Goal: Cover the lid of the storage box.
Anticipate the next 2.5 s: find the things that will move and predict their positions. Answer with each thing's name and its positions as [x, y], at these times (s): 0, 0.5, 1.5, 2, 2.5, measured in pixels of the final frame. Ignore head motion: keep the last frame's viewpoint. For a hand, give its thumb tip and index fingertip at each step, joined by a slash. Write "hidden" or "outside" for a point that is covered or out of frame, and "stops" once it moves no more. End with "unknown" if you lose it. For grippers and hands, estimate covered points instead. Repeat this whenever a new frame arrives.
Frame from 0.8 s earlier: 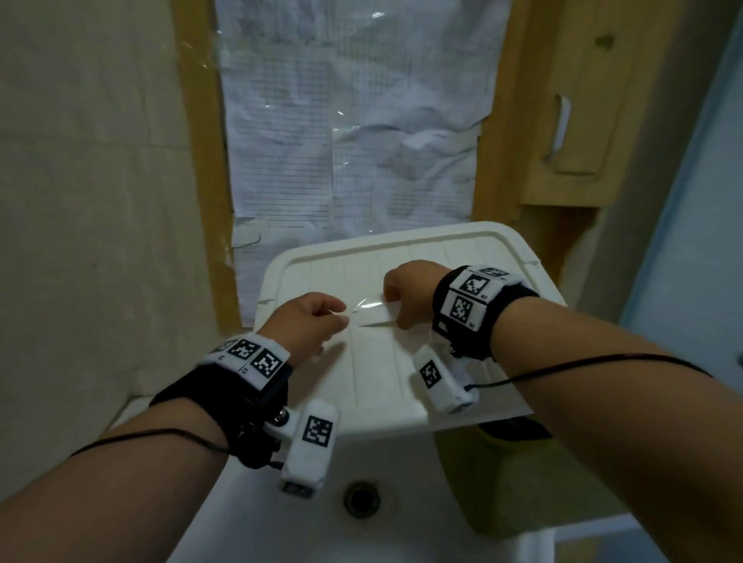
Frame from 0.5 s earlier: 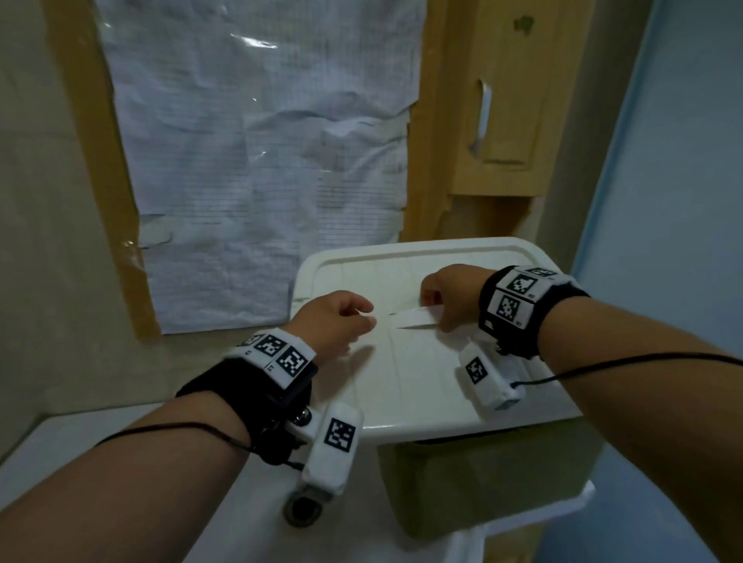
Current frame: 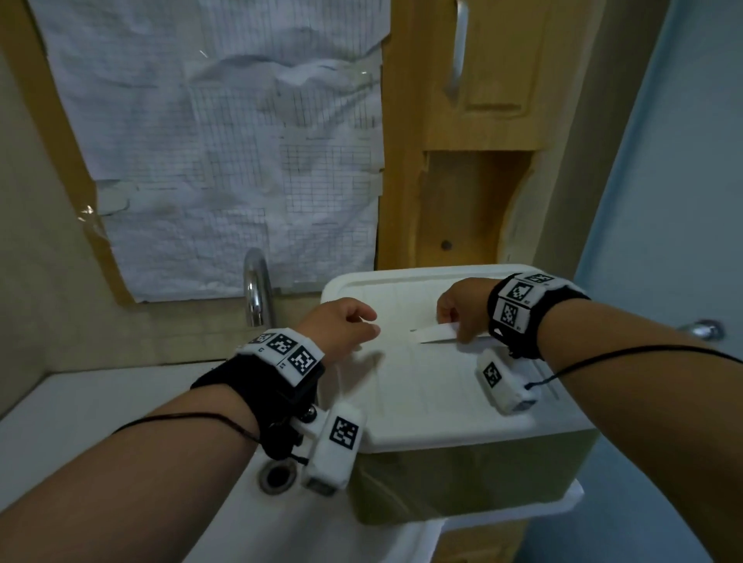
white plastic storage box lid: [450, 351] [445, 364] stops
left hand: [381, 323]/[379, 314] [355, 348]/[347, 342] [344, 370]/[317, 384] [338, 374]/[323, 392] [339, 371]/[328, 390]
right hand: [463, 340]/[445, 324] [452, 362]/[436, 343] [440, 335]/[443, 330] [516, 318]/[531, 320] [563, 361]/[565, 359]

